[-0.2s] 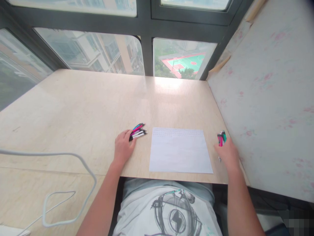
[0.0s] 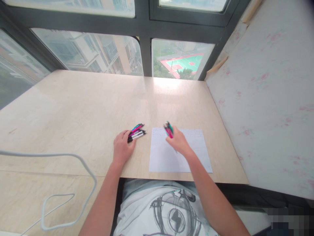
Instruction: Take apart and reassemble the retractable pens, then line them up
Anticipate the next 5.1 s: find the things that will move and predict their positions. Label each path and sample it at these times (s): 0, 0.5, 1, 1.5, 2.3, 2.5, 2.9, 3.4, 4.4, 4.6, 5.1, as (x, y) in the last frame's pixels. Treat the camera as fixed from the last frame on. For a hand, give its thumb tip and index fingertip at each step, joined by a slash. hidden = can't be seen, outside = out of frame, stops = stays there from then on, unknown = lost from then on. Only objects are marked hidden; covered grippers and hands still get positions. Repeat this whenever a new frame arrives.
bunch of black, white and purple pens: (136, 133) (131, 136) (134, 134) stops
bunch of green, pink and white pens: (169, 130) (131, 128) (133, 128) (132, 126) stops
pink retractable pen: hidden hidden hidden (134, 135) (130, 131) (124, 134) (140, 138) (167, 141) (170, 152) (169, 153) (168, 150)
left hand: (135, 139)/(132, 131) (135, 139)/(126, 126) (134, 140)/(128, 127) (120, 142)/(120, 139) (143, 142)/(143, 142) (137, 146)/(137, 144) (150, 152)/(150, 149) (178, 151)/(172, 152) (179, 153)/(178, 150) (179, 154)/(179, 152) (176, 151)/(176, 152)
right hand: (170, 137)/(169, 133) (139, 134)/(137, 129) (142, 136)/(138, 132) (186, 142)/(182, 139) (217, 151)/(214, 148) (218, 151)/(214, 148) (217, 149)/(215, 147) (183, 156)/(180, 147) (188, 150)/(186, 156) (188, 149)/(188, 160) (185, 151)/(185, 162)

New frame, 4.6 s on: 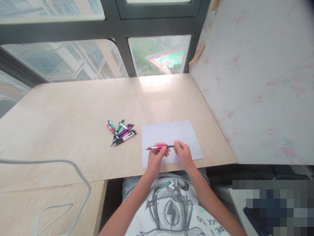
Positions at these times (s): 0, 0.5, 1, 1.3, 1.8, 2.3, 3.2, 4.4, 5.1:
pink retractable pen: (158, 147) (156, 145) (155, 144) (154, 144) (155, 145) (153, 143) (152, 141) (144, 141) (147, 143)
small silver pen tip: hidden hidden hidden (172, 144) (172, 143) (173, 142) (165, 135) (158, 136) (158, 136)
black rubber grip sleeve: hidden hidden hidden hidden hidden hidden hidden (168, 139) (159, 135)
left hand: (166, 147)/(167, 146) (163, 145)/(165, 145) (162, 145)/(162, 143) (160, 145)/(161, 143) (162, 145)/(162, 143) (159, 143)/(160, 142) (156, 142)/(157, 140) (149, 141)/(150, 140) (152, 143)/(153, 141)
right hand: (175, 141)/(176, 152) (172, 144)/(174, 154) (172, 144)/(169, 145) (171, 145)/(169, 145) (172, 144)/(171, 144) (174, 143)/(173, 142) (167, 136)/(164, 135) (174, 142)/(172, 140) (172, 139)/(170, 139)

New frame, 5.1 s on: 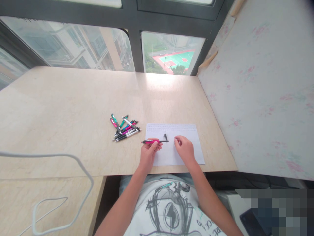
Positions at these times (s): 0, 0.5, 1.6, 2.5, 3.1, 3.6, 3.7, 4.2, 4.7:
black inner pen tube: (163, 141) (167, 142) (168, 144) (168, 143) (168, 143) (167, 143) (168, 144) (172, 142) (178, 137)
right hand: (176, 140)/(173, 140) (178, 139)/(174, 141) (172, 144)/(170, 148) (171, 145)/(169, 144) (171, 144)/(169, 142) (172, 144)/(170, 141) (173, 142)/(170, 147) (177, 143)/(174, 143) (183, 140)/(181, 138)

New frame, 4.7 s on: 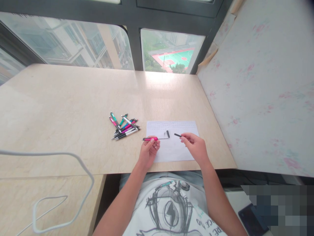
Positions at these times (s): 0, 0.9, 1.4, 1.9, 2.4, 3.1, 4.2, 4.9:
pink retractable pen: (151, 139) (156, 140) (156, 141) (155, 140) (156, 140) (156, 140) (155, 140) (162, 141)
black inner pen tube: (178, 135) (170, 134) stops
thin ink refill: (164, 138) (169, 142) (169, 143) (171, 142) (170, 140) (170, 142) (175, 137) (174, 136)
left hand: (155, 140)/(155, 138) (161, 142)/(162, 140) (162, 142)/(163, 141) (161, 142)/(162, 139) (161, 141)/(161, 139) (162, 142)/(163, 140) (161, 141)/(162, 139) (165, 144)/(164, 141)
right hand: (183, 138)/(181, 137) (177, 134)/(173, 139) (173, 144)/(171, 144) (178, 143)/(176, 144) (176, 135)/(175, 134) (176, 138)/(172, 141) (179, 141)/(177, 141) (169, 140)/(168, 142)

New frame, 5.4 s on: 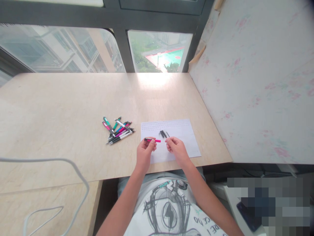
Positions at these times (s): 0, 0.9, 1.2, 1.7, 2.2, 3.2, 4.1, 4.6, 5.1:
pink retractable pen: (153, 140) (152, 142) (152, 142) (160, 144) (175, 133) (174, 135) (156, 145) (149, 143) (149, 143)
left hand: (154, 141)/(155, 139) (153, 143)/(154, 141) (153, 143)/(155, 141) (165, 147)/(164, 147) (159, 147)/(161, 145) (157, 152)/(157, 156) (162, 147)/(161, 144) (151, 143)/(153, 142) (152, 143)/(154, 142)
right hand: (167, 139)/(166, 143) (175, 141)/(174, 139) (173, 142)/(172, 143) (165, 147)/(161, 145) (178, 138)/(176, 137) (181, 143)/(180, 143) (163, 149)/(163, 149) (172, 143)/(171, 144) (173, 140)/(171, 142)

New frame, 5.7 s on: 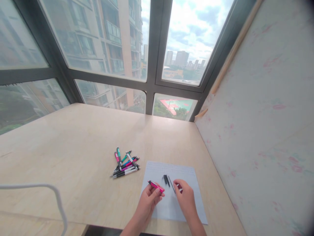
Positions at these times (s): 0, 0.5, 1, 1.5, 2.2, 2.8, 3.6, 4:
thin ink refill: (172, 184) (171, 182) (171, 182) (173, 181) (174, 190) (175, 190) (169, 189) (170, 189)
right hand: (175, 184)/(172, 184) (165, 193)/(164, 195) (177, 191)/(175, 188) (179, 189)/(177, 193) (182, 197)/(178, 200) (178, 195)/(175, 197) (176, 184)/(171, 177) (174, 183)/(169, 178)

